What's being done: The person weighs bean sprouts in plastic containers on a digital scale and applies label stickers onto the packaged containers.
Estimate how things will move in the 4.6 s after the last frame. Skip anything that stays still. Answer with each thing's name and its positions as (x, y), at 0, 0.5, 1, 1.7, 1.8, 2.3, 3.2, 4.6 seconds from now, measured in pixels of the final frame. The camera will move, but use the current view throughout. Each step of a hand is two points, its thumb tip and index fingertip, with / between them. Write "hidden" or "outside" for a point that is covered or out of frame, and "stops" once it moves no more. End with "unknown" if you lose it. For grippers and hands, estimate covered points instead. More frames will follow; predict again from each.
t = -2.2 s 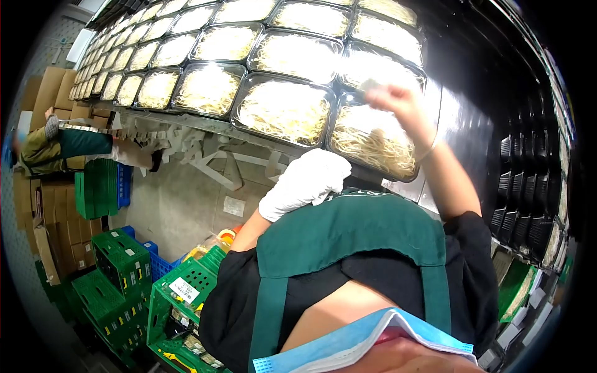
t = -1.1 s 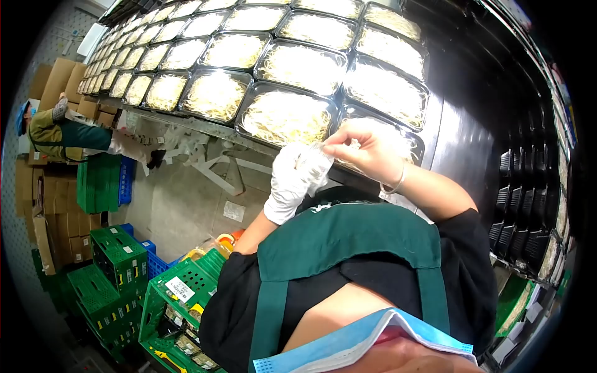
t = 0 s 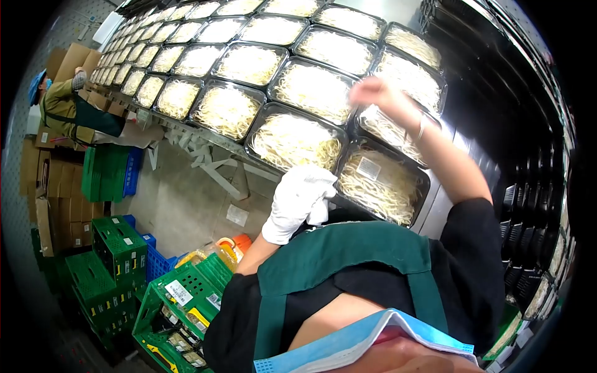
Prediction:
strip of white label stickers: (319, 207) (302, 214) (248, 192) (216, 181) (213, 172) (226, 167) (229, 138) (224, 164)
white label sticker: (347, 96) (408, 35) (397, 34) (397, 34) (397, 34) (397, 34) (397, 34) hidden
left hand: (320, 186)/(322, 174) (297, 207)/(298, 187) (250, 181)/(252, 180) (211, 167)/(218, 166) (214, 162)/(218, 164) (220, 163)/(227, 156) (229, 141)/(229, 136) (218, 153)/(226, 146)
right hand: (355, 100)/(351, 99) (416, 34)/(422, 34) (259, 173)/(264, 166) (243, 143)/(251, 135) (211, 167)/(215, 158) (304, 72)/(318, 69) (238, 116)/(238, 109) (348, 10)/(358, 10)

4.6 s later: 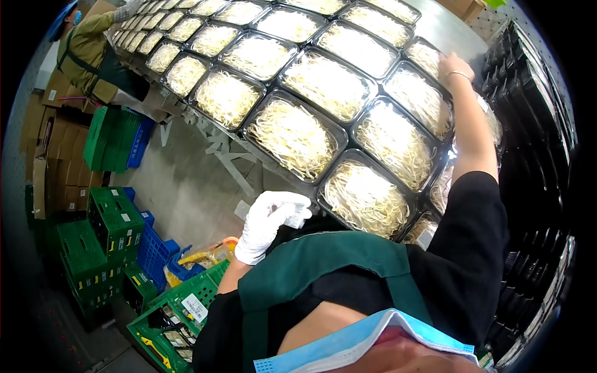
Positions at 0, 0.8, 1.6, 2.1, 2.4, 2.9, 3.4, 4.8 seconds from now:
strip of white label stickers: (298, 217) (203, 176) (214, 145) (214, 134) (222, 132) (221, 115) (165, 145) (156, 122)
left hand: (293, 204)/(301, 195) (201, 168)/(207, 166) (210, 140)/(217, 133) (218, 123)/(223, 119) (220, 126)/(225, 121) (219, 107)/(226, 104) (120, 142)/(117, 136) (156, 107)/(163, 109)
right hand: (440, 56)/(447, 59) (273, 109)/(285, 110) (310, 58)/(323, 61) (213, 127)/(220, 113) (335, 29)/(346, 30) (230, 100)/(237, 88) (364, 8)/(377, 10) (202, 84)/(214, 78)

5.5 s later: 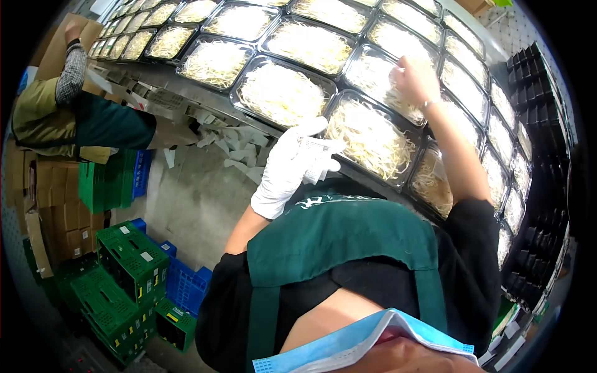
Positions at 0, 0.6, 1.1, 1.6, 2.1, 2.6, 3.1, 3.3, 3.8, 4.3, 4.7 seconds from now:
strip of white label stickers: (318, 159) (325, 150) (332, 127) (327, 125) (361, 112) (335, 116) (334, 98) (336, 117) (330, 106) (305, 155) (212, 158)
white label sticker: hidden hidden (331, 108) (404, 8) (403, 8) (402, 8) (402, 8) (402, 8) (402, 8) (402, 8) hidden
white label sticker: hidden hidden hidden hidden (389, 11) (456, 22) outside hidden hidden hidden hidden
white label sticker: hidden hidden hidden hidden hidden hidden (336, 53) outside outside outside hidden
left hand: (315, 144)/(326, 141) (320, 140)/(320, 129) (321, 113)/(325, 122) (322, 117)/(326, 109) (354, 100)/(348, 87) (332, 99)/(335, 104) (338, 91)/(330, 82) (336, 106)/(334, 99) (325, 99)/(328, 98) (283, 134)/(283, 119) (214, 141)/(212, 143)
right hand: (384, 70)/(393, 67) (389, 26)/(399, 29) (354, 95)/(341, 83) (409, 8)/(416, 10) (394, 32)/(388, 24) (464, 24)/(471, 27) (351, 41)/(345, 37) outside outside (426, 15)/(436, 9) (215, 149)/(223, 138)

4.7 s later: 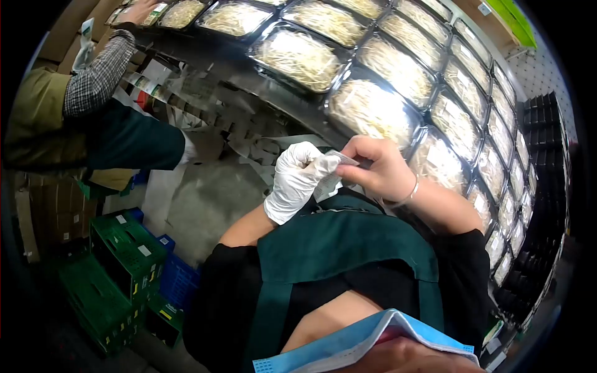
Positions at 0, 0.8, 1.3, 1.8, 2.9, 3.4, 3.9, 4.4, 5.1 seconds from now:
strip of white label stickers: (329, 177) (302, 177) (314, 154) (321, 150) (352, 164) (327, 138) (314, 125) (315, 127) (321, 114)
white label sticker: (341, 159) (334, 133) (389, 100) (371, 96) stops
white label sticker: hidden hidden hidden hidden hidden hidden (392, 36) (422, 41) (408, 29)
left hand: (336, 158)/(329, 159) (310, 177)/(326, 155) (317, 135)/(331, 134) (327, 128)/(333, 124) (350, 155)/(356, 150) (322, 128)/(335, 106) (310, 106)/(320, 96) (304, 103)/(311, 103) (303, 104)/(309, 97)
right hand: (342, 170)/(345, 157) (345, 127)/(346, 123) (385, 93)/(393, 90) (408, 48)/(409, 55) (416, 61)/(414, 62) (400, 51)/(411, 53) (393, 50)/(389, 53) (419, 33)/(427, 40) outside/(420, 1)

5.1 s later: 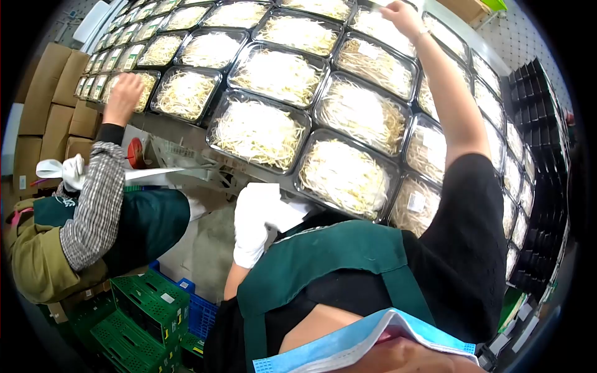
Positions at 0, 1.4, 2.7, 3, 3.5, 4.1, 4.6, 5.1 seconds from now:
strip of white label stickers: (285, 210) (229, 247) (261, 203) (251, 195) (270, 146) (270, 155) (262, 199) (233, 240)
white label sticker: hidden hidden (258, 49) (284, 15) hidden hidden hidden hidden
left hand: (265, 206)/(271, 193) (216, 232)/(224, 223) (249, 182)/(257, 177) (240, 177)/(250, 172) (265, 131)/(265, 119) (271, 164)/(273, 147) (246, 186)/(250, 171) (231, 223)/(235, 214)
right hand: (375, 11)/(377, 12) (250, 133)/(264, 125) (264, 52)/(267, 49) (291, 19)/(297, 10) (276, 119)/(273, 112) outside (385, 29)/(385, 21) (230, 245)/(238, 230)

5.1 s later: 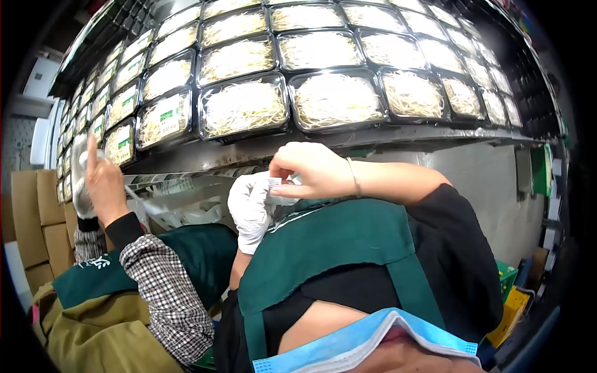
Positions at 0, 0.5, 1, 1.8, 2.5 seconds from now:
strip of white label stickers: (278, 193) (266, 166) (247, 156) (215, 126) (215, 120)
white label sticker: (276, 185) outside outside stops
left hand: (267, 182)/(266, 173) (268, 174)/(265, 173) (236, 160)/(239, 148) (213, 122)/(213, 114) (220, 121)/(221, 108)
right hand: (278, 194)/(278, 176) outside outside outside outside

